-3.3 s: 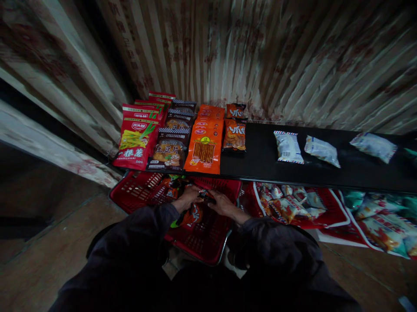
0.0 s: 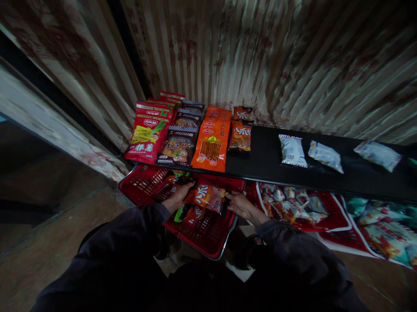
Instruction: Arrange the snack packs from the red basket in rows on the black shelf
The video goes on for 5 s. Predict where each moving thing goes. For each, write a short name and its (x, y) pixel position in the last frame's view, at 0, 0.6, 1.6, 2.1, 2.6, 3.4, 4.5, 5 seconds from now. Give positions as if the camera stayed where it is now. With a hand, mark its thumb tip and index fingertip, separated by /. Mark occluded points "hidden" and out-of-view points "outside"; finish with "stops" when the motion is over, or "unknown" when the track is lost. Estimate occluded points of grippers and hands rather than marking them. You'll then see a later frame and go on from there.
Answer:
orange and black snack pack: (208, 197) (204, 195) (205, 200) (205, 204) (206, 208) (234, 193) (234, 189) (233, 189)
right hand: (221, 194)/(224, 193) (219, 203)/(220, 199) (212, 201)/(210, 199) (214, 196)/(212, 194) (219, 198)/(215, 195) (249, 180)/(242, 177) (250, 166)/(245, 173) (251, 167)/(249, 172)

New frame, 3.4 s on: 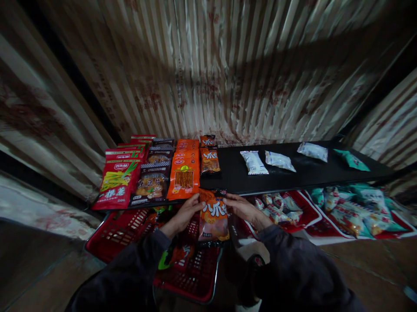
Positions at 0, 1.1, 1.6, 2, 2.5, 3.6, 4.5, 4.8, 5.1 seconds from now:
orange and black snack pack: (213, 218) (213, 213) (212, 213) (215, 210) (215, 206) (211, 202) (216, 198) (214, 201) (213, 204)
left hand: (208, 203)/(207, 195) (209, 194)/(209, 194) (210, 195)/(209, 194) (210, 194)/(206, 189) (208, 195)/(209, 186) (208, 189)/(208, 185) (207, 189)/(211, 186) (206, 188)/(207, 185) (206, 189)/(207, 186)
right hand: (222, 201)/(218, 199) (220, 187)/(220, 194) (221, 188)/(223, 192) (224, 184)/(228, 189) (227, 180)/(230, 191) (217, 195)/(215, 181) (217, 193)/(225, 173) (212, 200)/(222, 174) (220, 189)/(217, 181)

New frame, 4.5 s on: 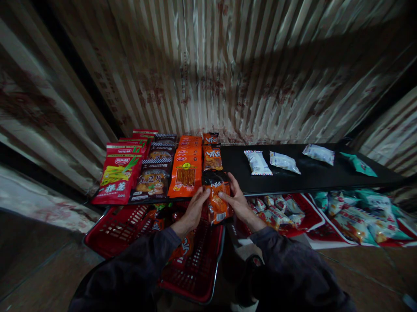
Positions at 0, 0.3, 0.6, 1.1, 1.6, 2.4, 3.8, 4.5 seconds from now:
orange and black snack pack: (218, 198) (216, 201) (214, 203) (217, 207) (222, 206) (211, 188) (217, 183) (218, 186)
left hand: (210, 188)/(213, 185) (208, 187)/(209, 184) (208, 188)/(209, 185) (210, 189)/(211, 188) (221, 201)/(219, 197) (206, 184)/(206, 182) (212, 191)/(207, 176) (212, 194)/(209, 177)
right hand: (219, 193)/(228, 172) (214, 199)/(225, 173) (223, 188)/(219, 181) (223, 185)/(222, 186) (230, 181)/(227, 180) (223, 189)/(222, 180) (228, 190)/(224, 181) (219, 200)/(220, 179)

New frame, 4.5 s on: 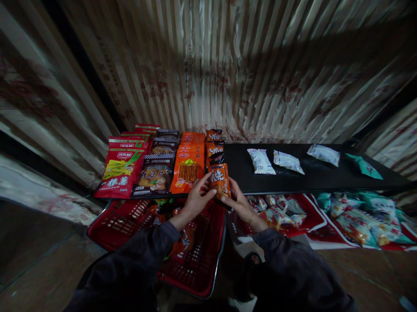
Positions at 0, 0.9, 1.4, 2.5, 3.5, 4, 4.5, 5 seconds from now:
orange and black snack pack: (220, 183) (223, 175) (221, 173) (220, 171) (217, 167) stops
left hand: (215, 191)/(212, 174) (214, 193)/(212, 178) (213, 192)/(211, 177) (212, 192)/(213, 176) (210, 190)/(214, 177) (208, 191)/(213, 178) (208, 189)/(214, 179) (212, 190)/(220, 178)
right hand: (221, 198)/(223, 177) (229, 186)/(226, 179) (227, 186)/(224, 178) (223, 182)/(223, 172) (221, 178)/(222, 169) (223, 179)/(226, 169) (221, 179)/(225, 167) (227, 172)/(230, 165)

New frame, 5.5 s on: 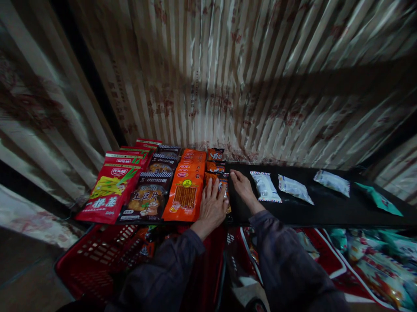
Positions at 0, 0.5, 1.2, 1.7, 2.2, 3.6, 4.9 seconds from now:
left hand: (225, 201)/(226, 185) (225, 201)/(226, 186) (225, 200)/(225, 185) (224, 199)/(225, 184) (227, 196)/(225, 181) (227, 178)/(222, 170) (201, 229)/(209, 227)
right hand: (231, 172)/(228, 172) (222, 171)/(222, 173) (221, 171)/(222, 174) (222, 172)/(223, 173) (228, 165)/(226, 165) (220, 159)/(221, 161) (207, 229)/(200, 223)

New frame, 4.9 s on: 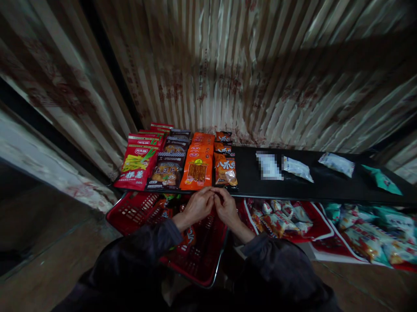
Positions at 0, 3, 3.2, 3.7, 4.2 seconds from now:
orange and black snack pack: (188, 238) (195, 227) (195, 229) stops
left hand: (210, 196)/(217, 195) (189, 211)/(189, 212) (189, 210)/(189, 210) (189, 206)/(187, 209) (192, 203)/(188, 208)
right hand: (215, 195)/(209, 191) (196, 209)/(197, 214) (198, 206)/(197, 213) (197, 205)/(193, 214) (202, 207)/(195, 214)

